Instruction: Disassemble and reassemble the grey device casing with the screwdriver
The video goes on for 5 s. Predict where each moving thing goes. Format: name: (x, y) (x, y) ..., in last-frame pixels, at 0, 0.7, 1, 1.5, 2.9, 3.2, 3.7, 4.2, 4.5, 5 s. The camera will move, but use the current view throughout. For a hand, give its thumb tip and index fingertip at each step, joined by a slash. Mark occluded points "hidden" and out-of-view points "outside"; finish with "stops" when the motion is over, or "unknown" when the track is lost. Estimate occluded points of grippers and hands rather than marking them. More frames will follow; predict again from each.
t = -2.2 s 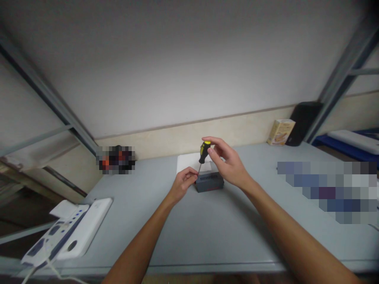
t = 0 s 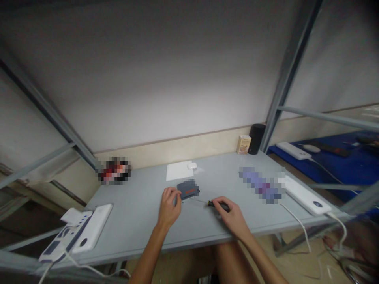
black and yellow screwdriver: (211, 204) (214, 202) (214, 203) (217, 200) (203, 185) (204, 183) stops
left hand: (179, 194)/(183, 195) (180, 203)/(183, 204) (172, 178)/(174, 179) (171, 176)/(173, 174) (174, 175)/(177, 174) (175, 175)/(176, 174) (170, 178)/(173, 176) stops
right hand: (214, 201)/(212, 205) (218, 202)/(215, 205) (217, 202)/(215, 204) (220, 199)/(217, 201) (204, 184)/(203, 184) (206, 182)/(205, 183) stops

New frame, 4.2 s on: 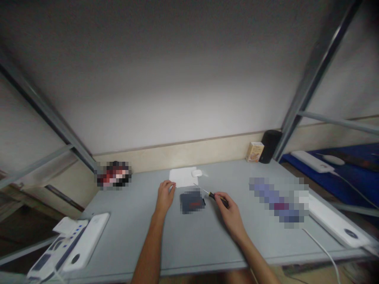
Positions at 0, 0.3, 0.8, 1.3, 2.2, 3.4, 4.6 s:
black and yellow screwdriver: (213, 196) (213, 195) (213, 196) (210, 188) (208, 180) (203, 177) (204, 177)
grey device body with circuit board: (192, 201) (192, 201) (192, 201) (192, 201) (189, 207) stops
grey casing cover with red lettering: (193, 201) (193, 201) (193, 201) (193, 201) (189, 208) stops
left hand: (174, 185)/(177, 184) (174, 187)/(177, 185) (173, 185)/(176, 184) (173, 183)/(176, 183) (190, 196)/(192, 195) (174, 179)/(176, 180) (174, 183)/(176, 183)
right hand: (216, 195)/(214, 195) (216, 195)/(214, 195) (216, 196)/(214, 195) (214, 186)/(214, 185) (210, 169)/(210, 175) stops

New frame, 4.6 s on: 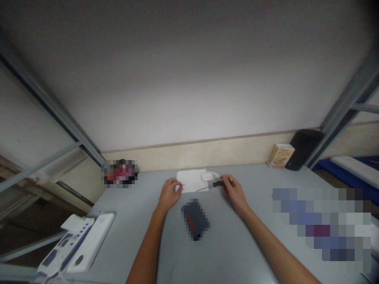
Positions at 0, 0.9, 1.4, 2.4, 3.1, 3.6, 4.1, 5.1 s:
black and yellow screwdriver: (216, 184) (214, 190) (218, 186) (221, 185) (224, 190) (225, 187) (230, 218) (245, 242)
grey device body with circuit board: (195, 219) (189, 218) (190, 217) (197, 215) (197, 215) (205, 210) (201, 206) (198, 219)
grey casing cover with red lettering: (195, 219) (189, 218) (190, 217) (197, 215) (197, 215) (205, 210) (203, 205) (221, 217)
left hand: (181, 187)/(183, 186) (192, 203)/(195, 202) (193, 202)/(199, 199) (183, 185)/(186, 183) (195, 199)/(196, 192) (203, 205)/(201, 193) (199, 224)/(195, 197) (193, 231)/(193, 205)
right hand: (223, 176)/(220, 179) (217, 180)/(216, 184) (223, 176)/(221, 181) (226, 174)/(224, 179) (226, 175)/(226, 183) (231, 173)/(230, 181) (219, 193)/(225, 203) (230, 212)/(237, 218)

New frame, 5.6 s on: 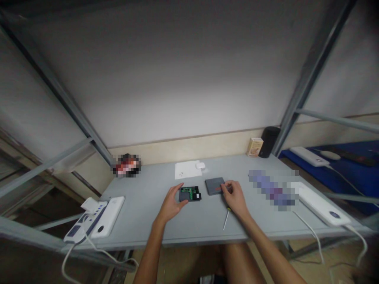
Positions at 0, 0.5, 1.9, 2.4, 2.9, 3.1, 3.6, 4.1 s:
black and yellow screwdriver: (229, 207) (230, 202) (221, 189) (222, 186) (223, 185) (222, 185) (212, 181) (209, 181)
left hand: (187, 200)/(183, 184) (188, 202)/(184, 185) (188, 203)/(184, 186) (189, 204)/(185, 186) (189, 203)/(184, 186) (189, 203)/(184, 186) (196, 203)/(194, 185) (201, 200)/(200, 188)
right hand: (223, 185)/(224, 187) (234, 195)/(232, 184) (226, 185)/(226, 181) (230, 184)/(228, 180) (230, 184)/(228, 180) (228, 186)/(228, 180) (212, 180)/(212, 176) (208, 181)/(209, 177)

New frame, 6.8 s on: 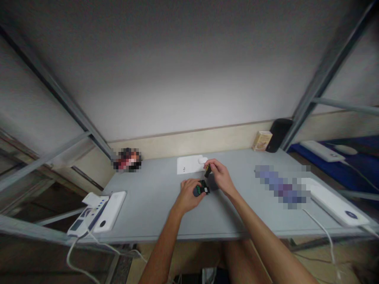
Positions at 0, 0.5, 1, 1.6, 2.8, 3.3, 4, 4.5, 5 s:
black and yellow screwdriver: (207, 174) (208, 173) (206, 173) (207, 166) (207, 162) stops
right hand: (210, 163)/(205, 165) (211, 162)/(205, 163) (208, 164)/(201, 162) (207, 159)/(202, 157) (210, 154)/(207, 156) (208, 156)/(204, 157) (210, 155)/(208, 157) (208, 156)/(208, 159) (209, 156)/(205, 156)

